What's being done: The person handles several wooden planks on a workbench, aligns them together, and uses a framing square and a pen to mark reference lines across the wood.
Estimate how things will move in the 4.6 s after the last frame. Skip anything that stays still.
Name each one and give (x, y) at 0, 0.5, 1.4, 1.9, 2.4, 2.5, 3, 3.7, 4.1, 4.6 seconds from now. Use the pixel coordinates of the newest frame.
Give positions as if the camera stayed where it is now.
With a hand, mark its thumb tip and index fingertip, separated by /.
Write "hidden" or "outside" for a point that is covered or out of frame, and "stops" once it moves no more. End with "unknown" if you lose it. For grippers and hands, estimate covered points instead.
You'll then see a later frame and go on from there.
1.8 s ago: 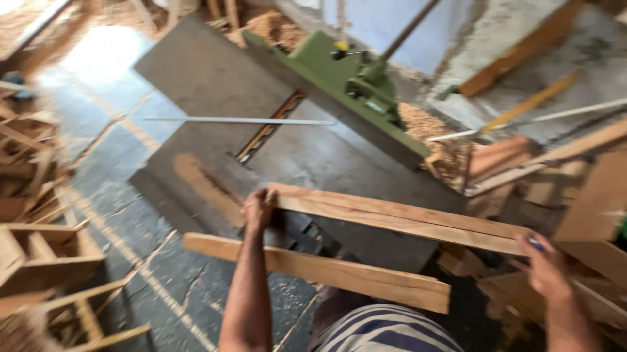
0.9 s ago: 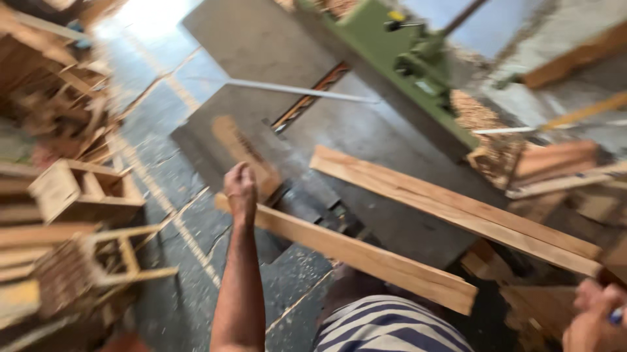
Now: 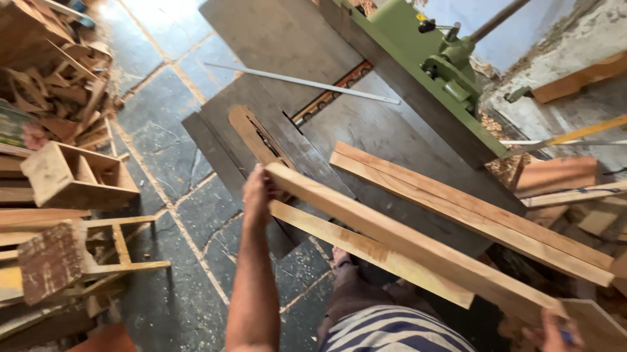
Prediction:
long reddish-brown wooden plank: (407, 240) (437, 241) (448, 254) (436, 235) (449, 233) stops
white pen with blue cap: (566, 336) (595, 342) outside hidden hidden hidden (597, 316) stops
left hand: (259, 168)/(270, 173) (311, 170)/(315, 170) (322, 182)/(326, 175) (326, 173)/(319, 164) (337, 173)/(335, 162) (337, 173)/(336, 162) (343, 172)/(338, 160) stops
right hand: (538, 292)/(543, 307) (586, 305)/(578, 303) (600, 317)/(601, 313) (579, 302)/(572, 299) (584, 294)/(585, 291) (585, 293)/(585, 291) (589, 294)/(592, 291) (590, 294)/(591, 288) (590, 294)/(590, 289) (590, 298)/(591, 296)

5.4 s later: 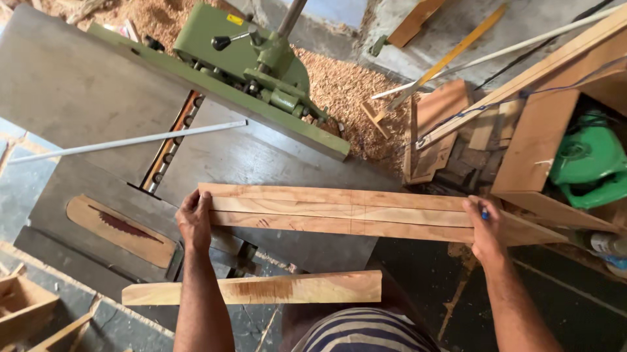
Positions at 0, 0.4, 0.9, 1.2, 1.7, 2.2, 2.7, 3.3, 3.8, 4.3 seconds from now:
long reddish-brown wooden plank: (340, 226) (341, 228) (338, 226) (345, 212) (345, 212) (345, 212) (345, 212) (345, 212) (331, 219) (341, 215)
white pen with blue cap: (484, 212) (484, 213) (481, 212) (423, 210) (305, 205) (193, 196) (192, 198) (216, 194) (483, 255) (480, 246)
left hand: (205, 193)/(202, 189) (208, 191)/(203, 186) (201, 194)/(192, 189) (127, 246)/(137, 243) (162, 252)/(156, 245) (189, 231)/(174, 211) (190, 229)/(177, 209) (186, 229)/(175, 209) (196, 228)/(171, 208) (209, 222)/(188, 210)
right hand: (468, 205)/(469, 201) (470, 203)/(472, 201) (469, 203)/(471, 200) (492, 192)/(494, 189) (293, 201)/(294, 199) (180, 197)/(184, 194) (180, 197)/(181, 192) (203, 190)/(204, 187) (469, 234)/(489, 238) (466, 226)/(470, 219)

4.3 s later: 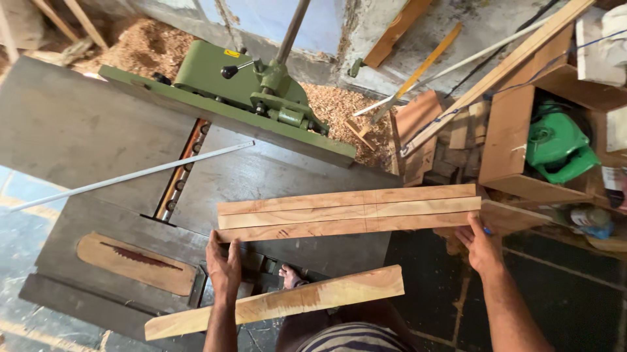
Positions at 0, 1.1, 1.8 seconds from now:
long reddish-brown wooden plank: (350, 226) (333, 242) (160, 254)
white pen with blue cap: (486, 231) hidden (238, 304)
left hand: (236, 241)/(213, 232) (301, 261)/(306, 249) (115, 269)/(102, 263)
right hand: (471, 214)/(472, 209) (414, 228)/(426, 216) (232, 338)/(217, 300)

